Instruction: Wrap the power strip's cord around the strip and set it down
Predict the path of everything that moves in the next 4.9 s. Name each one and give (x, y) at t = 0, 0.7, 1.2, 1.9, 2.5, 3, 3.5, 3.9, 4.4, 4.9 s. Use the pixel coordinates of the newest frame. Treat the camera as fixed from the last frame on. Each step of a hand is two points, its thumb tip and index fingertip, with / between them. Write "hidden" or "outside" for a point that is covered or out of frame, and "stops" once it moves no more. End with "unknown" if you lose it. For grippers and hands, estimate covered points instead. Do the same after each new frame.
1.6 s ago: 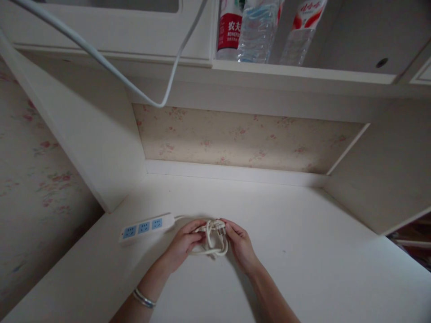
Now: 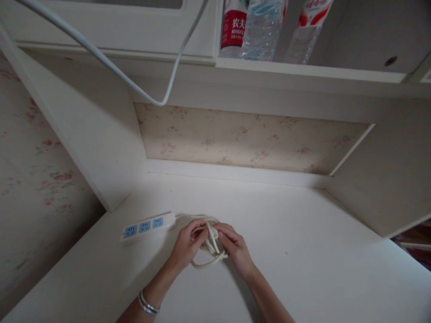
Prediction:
left hand: (209, 231)/(210, 226) (211, 231)/(213, 227) (191, 216)/(192, 213) (188, 216)/(183, 210) (217, 247)/(216, 229) (215, 245)/(217, 228) (204, 229)/(200, 237) (208, 235)/(209, 224) (205, 235)/(210, 234) (210, 239)/(213, 229)
right hand: (220, 234)/(214, 228) (218, 241)/(221, 255) (230, 223)/(229, 238) (224, 231)/(219, 232) (229, 224)/(222, 226) (237, 220)/(234, 224) (240, 218)/(239, 224) (238, 218)/(235, 223) (231, 224)/(229, 224) (228, 225)/(224, 226)

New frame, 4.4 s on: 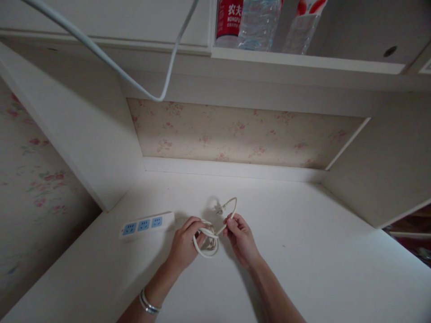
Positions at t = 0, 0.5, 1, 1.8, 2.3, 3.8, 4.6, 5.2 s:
left hand: (204, 232)/(208, 231) (208, 235)/(212, 226) (207, 234)/(208, 230) (201, 225)/(205, 223) (200, 224)/(202, 221) (193, 220)/(198, 216) (202, 220)/(202, 226) (187, 211)/(188, 221)
right hand: (229, 220)/(227, 220) (226, 222)/(222, 223) (219, 226)/(213, 231) (214, 230)/(213, 231) (211, 233)/(210, 229) (230, 225)/(228, 238) (249, 217)/(247, 232) (257, 212)/(258, 215)

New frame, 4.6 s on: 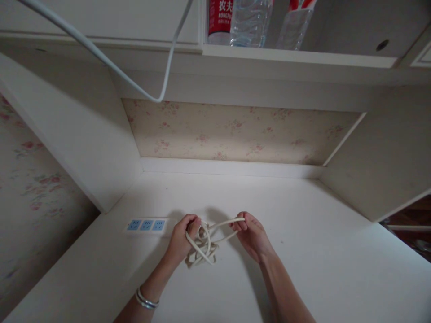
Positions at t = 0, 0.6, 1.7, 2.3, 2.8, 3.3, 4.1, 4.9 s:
left hand: (200, 219)/(200, 225) (184, 211)/(187, 220) (204, 230)/(205, 226) (208, 231)/(208, 238) (197, 220)/(198, 223) (203, 224)/(201, 223) (205, 230)/(204, 216) (207, 223)/(208, 221)
right hand: (247, 215)/(245, 229) (255, 209)/(256, 212) (232, 218)/(232, 216) (253, 206)/(253, 206) (244, 209)/(245, 207) (229, 218)/(226, 214) (225, 216)/(224, 216) (221, 220)/(218, 233)

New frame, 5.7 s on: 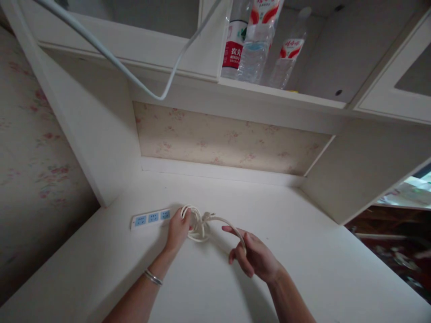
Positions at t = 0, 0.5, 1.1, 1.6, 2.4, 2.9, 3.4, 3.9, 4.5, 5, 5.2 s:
left hand: (191, 209)/(191, 209) (191, 210)/(191, 209) (194, 212)/(196, 215) (193, 210)/(193, 213) (197, 219)/(198, 209) (199, 223)/(200, 218) (196, 212)/(192, 203) (195, 209)/(200, 212) (199, 213)/(201, 218) (205, 217)/(205, 228) (206, 220)/(209, 227)
right hand: (242, 234)/(227, 236) (266, 234)/(251, 235) (233, 247)/(216, 252) (253, 192)/(242, 188) (275, 205)/(276, 202) (269, 211)/(269, 210) (269, 213)/(268, 211) (249, 211)/(247, 210) (226, 214)/(223, 216) (213, 213)/(210, 206) (203, 218)/(202, 210)

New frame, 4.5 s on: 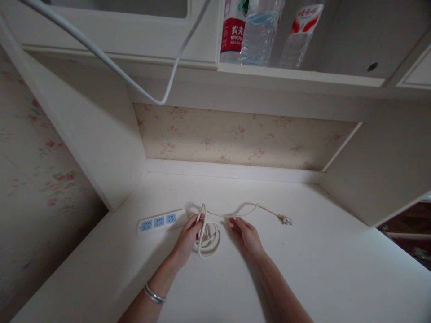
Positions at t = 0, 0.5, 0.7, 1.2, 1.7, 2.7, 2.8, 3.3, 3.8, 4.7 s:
left hand: (206, 218)/(208, 223) (211, 223)/(213, 234) (212, 226)/(217, 234) (200, 218)/(204, 216) (201, 219)/(202, 229) (208, 224)/(215, 229) (209, 221)/(218, 231) (213, 237)/(219, 233) (208, 236)/(214, 234) (211, 233)/(216, 236)
right hand: (235, 218)/(232, 219) (221, 219)/(217, 210) (209, 224)/(208, 215) (240, 212)/(240, 209) (242, 212)/(243, 210) (236, 214)/(236, 209) (230, 217)/(229, 212) (234, 213)/(231, 210) (257, 209)/(256, 203) (238, 217)/(236, 207)

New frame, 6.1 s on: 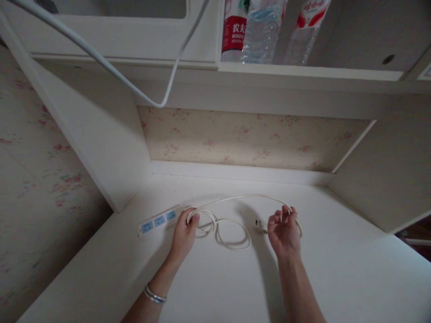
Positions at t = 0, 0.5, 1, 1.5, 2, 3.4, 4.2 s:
left hand: (198, 215)/(197, 209) (197, 215)/(200, 212) (203, 221)/(208, 213) (217, 234)/(224, 227) (210, 233)/(219, 223) (211, 231)/(216, 223) (217, 236)/(221, 231)
right hand: (296, 212)/(293, 209) (251, 212)/(248, 209) (232, 220)/(229, 219) (235, 218)/(233, 206) (238, 220)/(237, 206) (249, 217)/(247, 206) (232, 220)/(229, 218)

